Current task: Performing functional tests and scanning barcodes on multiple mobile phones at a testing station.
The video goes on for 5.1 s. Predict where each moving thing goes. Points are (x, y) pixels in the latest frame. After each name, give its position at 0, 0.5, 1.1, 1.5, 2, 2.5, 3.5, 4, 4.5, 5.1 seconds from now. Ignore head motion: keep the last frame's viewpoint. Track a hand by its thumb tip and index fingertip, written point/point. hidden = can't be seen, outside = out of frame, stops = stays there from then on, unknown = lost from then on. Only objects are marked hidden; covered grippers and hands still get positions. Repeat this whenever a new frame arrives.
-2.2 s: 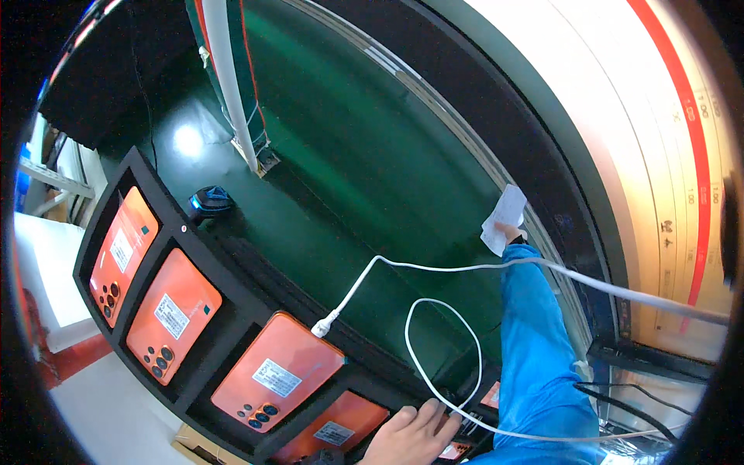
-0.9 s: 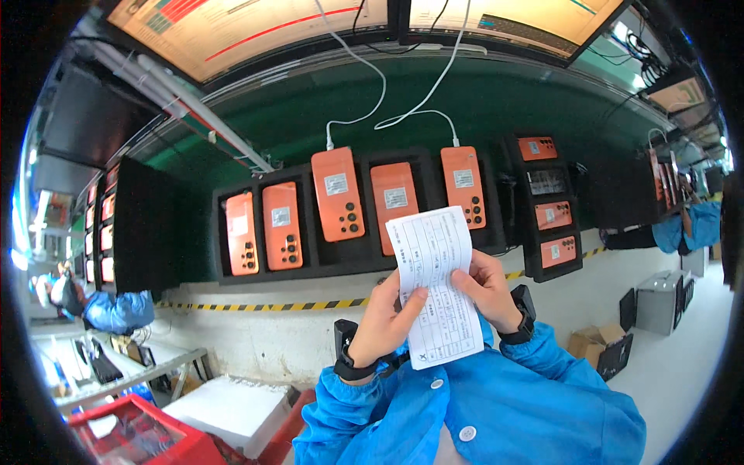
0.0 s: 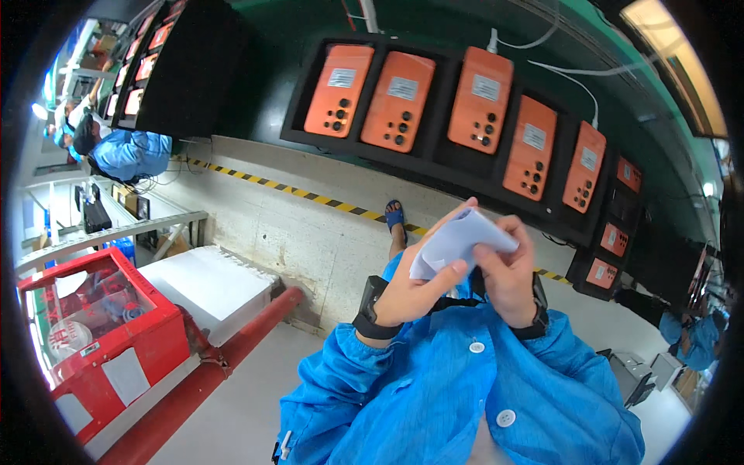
white printed paper slip: (460, 243) (348, 280) (412, 275) (407, 269) (431, 286) (407, 284) hidden hidden hidden hidden
white USB cable: (546, 35) (546, 35) (546, 35) (546, 35) (546, 35) (546, 35) (546, 35) (546, 35) (569, 16) outside
orange phone: (481, 100) (481, 100) (481, 100) (481, 100) (481, 100) (481, 100) (481, 100) (481, 100) (481, 100) (474, 123)
left hand: (467, 281)/(469, 228) (338, 295)/(351, 259) (404, 281)/(394, 283) (398, 274)/(394, 263) (413, 300)/(423, 277) (395, 296)/(396, 281) (393, 283)/(392, 260) (415, 281)/(412, 251) (289, 76)/(295, 67) (334, 151)/(333, 147)
right hand: (480, 251)/(489, 224) (389, 275)/(389, 264) (391, 251)/(385, 243) (394, 247)/(387, 240) (395, 256)/(384, 249) (390, 264)/(383, 257) (372, 275)/(370, 269) (498, 131)/(493, 111) (494, 69)/(498, 82) (484, 97)/(486, 76)

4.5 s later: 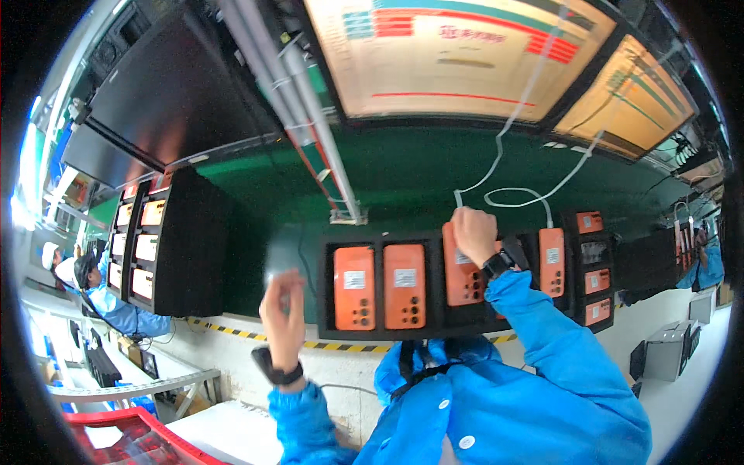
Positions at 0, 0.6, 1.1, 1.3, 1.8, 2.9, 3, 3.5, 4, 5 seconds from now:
white USB cable: (501, 134) (452, 126) (507, 133) (527, 148) (470, 128) (482, 139) (477, 140) (490, 130) (473, 123) (477, 137)
black and blue barcode scanner: hidden hidden (335, 323) (431, 316) (429, 304) hidden hidden hidden hidden hidden
orange phone: (463, 267) (459, 284) (462, 279) (462, 279) (462, 279) (472, 291) (472, 289) (473, 302) (472, 293) (456, 258)
left hand: (304, 288)/(305, 277) (335, 311)/(333, 306) (343, 340)/(343, 331) (440, 334)/(434, 340) (437, 319)/(433, 320) (426, 285)/(425, 258) (469, 297)/(469, 273) (466, 302)/(462, 287) (462, 297)/(459, 280) (446, 244)/(443, 219)
right hand: (455, 215)/(461, 223) (458, 253)/(454, 233) (507, 232)/(482, 231) (496, 257)/(469, 243) (474, 255)/(456, 246) (500, 253)/(485, 264) (495, 259)/(482, 263) (477, 285)/(475, 277) (473, 279)/(472, 273) (529, 292)/(532, 280)

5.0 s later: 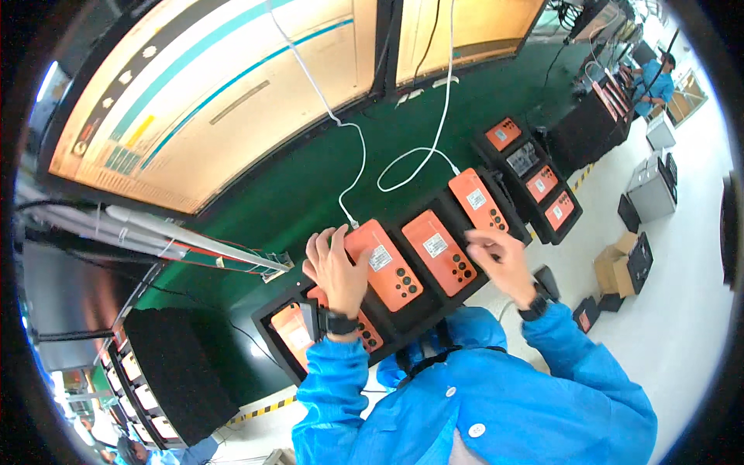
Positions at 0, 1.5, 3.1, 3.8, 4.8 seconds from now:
black barcode scanner: hidden hidden (579, 109) (632, 108) (589, 109)
left hand: (370, 252)/(353, 233) (617, 133)/(611, 117) (613, 106)/(609, 96) (617, 106)/(614, 102) (611, 102)/(608, 99)
right hand: (476, 252)/(474, 238) (641, 199)/(642, 197) (581, 122)/(584, 117) (645, 118)/(630, 106) (593, 120)/(593, 117)

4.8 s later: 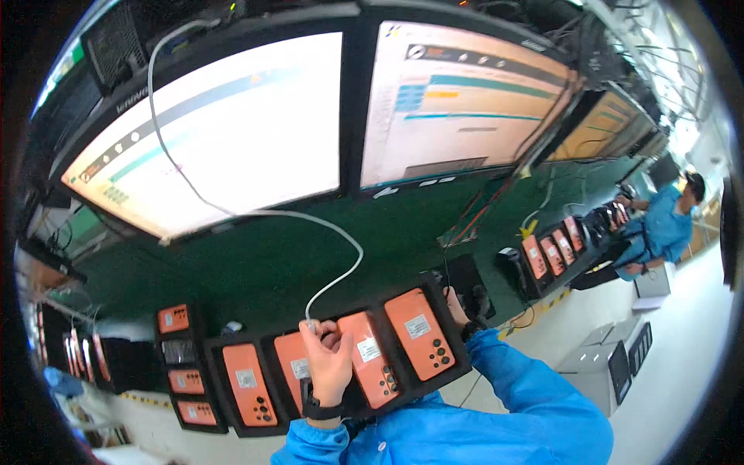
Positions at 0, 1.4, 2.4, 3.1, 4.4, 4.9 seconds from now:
white USB cable: (273, 213) (256, 256) (323, 247) (277, 218) (286, 220) (270, 227)
black barcode scanner: (232, 329) (232, 329) (207, 337) (263, 407) (220, 347) (220, 347)
orange phone: (370, 358) (351, 340) (345, 330) stops
orange phone: (296, 370) (296, 370) (296, 370) (296, 370) (303, 389) (310, 396)
left hand: (348, 334)/(325, 331) (271, 372)/(293, 372) (216, 349)/(208, 341) (281, 429)/(278, 416) (287, 390)/(279, 371) (296, 395)/(289, 380)
right hand: (435, 303)/(442, 297) (347, 316)/(343, 301) (304, 364)/(323, 362) (291, 366)/(309, 354) (290, 365)/(284, 361) (295, 381)/(295, 376)

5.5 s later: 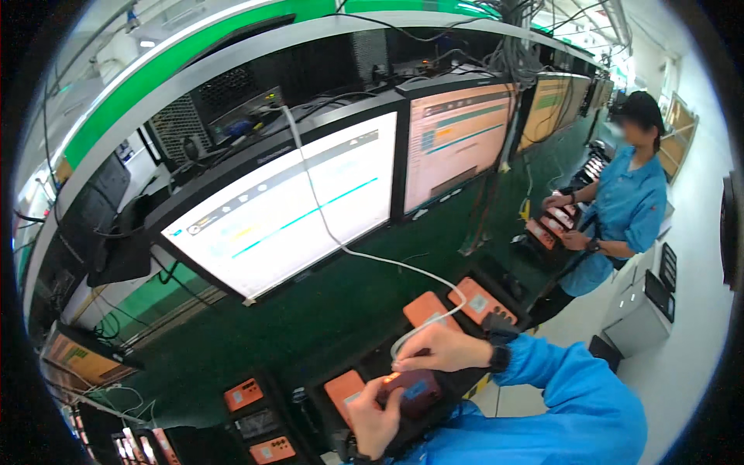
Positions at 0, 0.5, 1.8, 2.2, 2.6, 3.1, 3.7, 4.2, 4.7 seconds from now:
white USB cable: hidden hidden (118, 399) (118, 399) (118, 399) (118, 399) (118, 399) (118, 399) (153, 392)
orange phone: hidden hidden (173, 439) (173, 439) (173, 439) (173, 439) (173, 439) (173, 439) (203, 450)
white USB cable: (346, 250) (410, 239) hidden hidden hidden hidden hidden hidden hidden
orange phone: (412, 389) (391, 358) hidden hidden hidden hidden hidden hidden hidden
left hand: (402, 388)/(394, 377) (340, 436)/(326, 428) outside outside outside (141, 457)/(144, 457) (144, 459)/(149, 460) (142, 459)/(149, 462) (139, 461)/(138, 462)
right hand: (404, 368)/(399, 362) (443, 431)/(424, 427) outside outside (148, 432)/(152, 424) (141, 419)/(152, 419) (141, 422)/(151, 425) (154, 432)/(159, 431) (182, 416)/(193, 423)

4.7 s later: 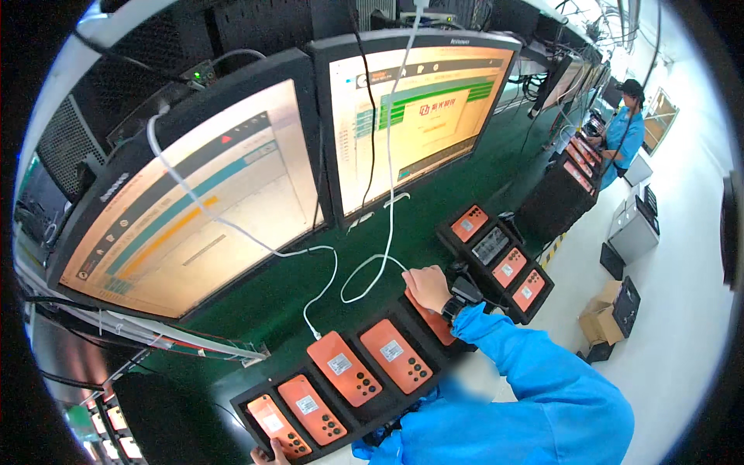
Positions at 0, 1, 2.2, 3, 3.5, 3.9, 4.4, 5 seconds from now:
white USB cable: (267, 248) (267, 248) (285, 244) (247, 267) (236, 279) (264, 264) (295, 236) (333, 257)
white USB cable: (389, 238) (416, 236) (418, 229) (426, 170) (454, 164) (446, 172) (420, 224) (420, 224)
orange phone: (344, 369) (347, 365) (296, 386) (289, 411) (305, 421) (329, 397) (354, 387) (299, 434)
orange phone: (435, 319) (439, 305) (347, 379) (371, 291) (347, 262) (314, 264) (307, 253) (307, 253)
black foam tray of orange phones: (337, 395) (337, 395) (337, 395) (357, 313) (337, 277) (306, 277) (296, 263) (296, 263)
left hand: (273, 440)/(263, 447) (338, 348)/(302, 338) (269, 362)/(248, 355) (251, 401)/(230, 402) (267, 420)/(247, 424) (300, 392)/(279, 395) (334, 368)/(311, 363) (283, 416)/(264, 422)
right hand: (403, 280)/(414, 286) (441, 295)/(452, 286) (427, 338)/(442, 322) (426, 243)/(438, 214) (393, 230)/(392, 231) (385, 246)/(385, 241) (397, 323)/(387, 330) (318, 374)/(321, 369)

